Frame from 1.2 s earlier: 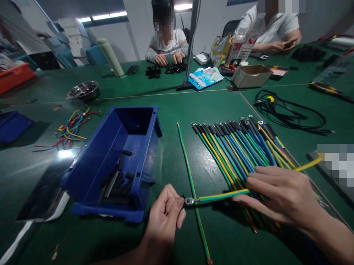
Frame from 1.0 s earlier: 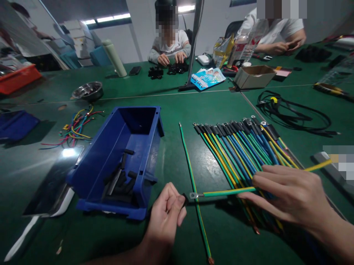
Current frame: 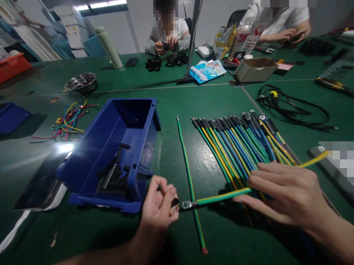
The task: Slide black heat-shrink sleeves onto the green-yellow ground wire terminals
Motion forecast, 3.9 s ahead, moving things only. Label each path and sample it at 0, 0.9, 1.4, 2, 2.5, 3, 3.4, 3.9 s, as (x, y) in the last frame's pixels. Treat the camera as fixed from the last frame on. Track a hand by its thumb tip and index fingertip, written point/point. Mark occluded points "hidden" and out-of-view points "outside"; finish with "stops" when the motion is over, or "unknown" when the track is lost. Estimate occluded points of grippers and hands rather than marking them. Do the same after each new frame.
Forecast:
green-yellow ground wire with ring terminal: (256, 188) (254, 187) (252, 184) (253, 184) (248, 191) (255, 184) (254, 184) (251, 184)
black heat-shrink sleeve: (174, 202) (174, 203) (176, 196) (178, 201) (185, 205) (193, 193) (196, 196) (198, 199)
left hand: (179, 180)/(164, 192) (180, 195)/(171, 197) (179, 191)/(178, 190) (188, 202)/(186, 197) (197, 214)/(188, 188) (186, 197)/(186, 191) (188, 200)/(188, 195) (190, 202)/(187, 186)
right hand: (236, 193)/(261, 197) (226, 195)/(253, 200) (226, 190)/(252, 193) (227, 190)/(251, 196) (222, 198)/(248, 204) (232, 189)/(253, 190) (229, 191)/(251, 193) (232, 185)/(255, 194)

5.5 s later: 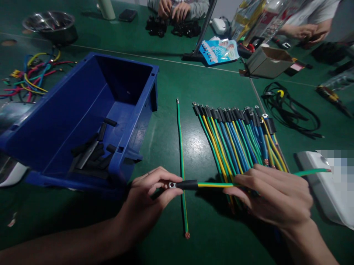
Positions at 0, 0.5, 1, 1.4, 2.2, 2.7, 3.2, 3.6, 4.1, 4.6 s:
green-yellow ground wire with ring terminal: (250, 183) (253, 179) (245, 169) (246, 174) (249, 175) (234, 173) (242, 143) (239, 140) (218, 152) (204, 157)
black heat-shrink sleeve: (187, 185) (188, 183) (190, 182) (190, 184) (189, 184) (179, 179) (201, 95) (220, 78) (199, 103) (189, 109)
left hand: (177, 189)/(182, 185) (178, 189)/(182, 183) (177, 187)/(185, 185) (178, 186)/(183, 191) (179, 187)/(176, 193) (172, 180)/(174, 188) (177, 203)/(190, 201) (178, 204)/(189, 211) (177, 202)/(189, 209) (179, 208)/(191, 210)
right hand: (224, 186)/(235, 185) (223, 180)/(231, 176) (223, 173)/(229, 171) (228, 175)/(234, 182) (225, 177)/(231, 177) (235, 174)/(244, 173) (248, 156)/(248, 154) (239, 168)/(239, 145) (224, 169)/(213, 160) (211, 183)/(197, 170)

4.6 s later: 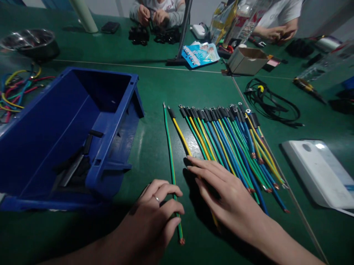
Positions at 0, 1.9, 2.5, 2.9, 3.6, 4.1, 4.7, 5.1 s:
green-yellow ground wire with ring terminal: (191, 158) (202, 155) stops
green-yellow ground wire with ring terminal: (173, 169) (191, 182) (233, 166) (255, 146) (240, 161) (242, 160) (247, 163) (243, 164)
black heat-shrink sleeve: (171, 113) (181, 113) stops
black heat-shrink sleeve: hidden hidden hidden hidden hidden (172, 192) (158, 174) (158, 174)
left hand: (172, 214)/(184, 215) outside unknown
right hand: (200, 184)/(186, 172) (188, 186)/(174, 176) (234, 158)/(215, 161) (252, 159)/(247, 157) (232, 156)/(246, 175) (243, 152)/(259, 178) (249, 152)/(263, 173) (240, 153)/(261, 174)

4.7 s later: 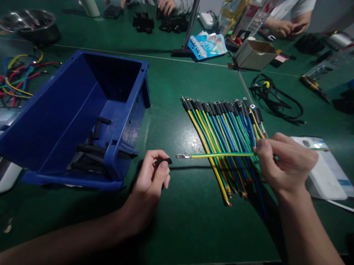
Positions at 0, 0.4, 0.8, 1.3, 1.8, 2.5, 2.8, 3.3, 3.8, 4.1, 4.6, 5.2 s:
green-yellow ground wire with ring terminal: (249, 155) (245, 155) (244, 157) (242, 157) (233, 160) (229, 159) (228, 158) (229, 157) (231, 157) (236, 163) (239, 135) (266, 120)
black heat-shrink sleeve: (164, 162) (163, 162) (165, 163) (168, 167) (169, 170) (176, 164) (176, 160) (178, 163) (179, 164) (178, 166) (192, 102) (252, 46)
left hand: (165, 160)/(166, 159) (166, 160)/(166, 160) (168, 161)/(167, 161) (172, 163)/(168, 172) (171, 164)/(167, 179) (174, 166)/(172, 157) (173, 163)/(172, 169) (175, 160)/(174, 171) (170, 158)/(174, 176) (171, 160)/(173, 175) (171, 160)/(171, 169) (180, 180)/(181, 182)
right hand: (252, 144)/(264, 164) (243, 145)/(262, 165) (241, 146)/(256, 165) (241, 148)/(257, 167) (236, 149)/(252, 169) (235, 147)/(252, 168) (231, 148)/(249, 165) (234, 146)/(253, 166) (242, 144)/(258, 168) (255, 145)/(271, 172) (241, 139)/(242, 135) (253, 139)/(254, 114)

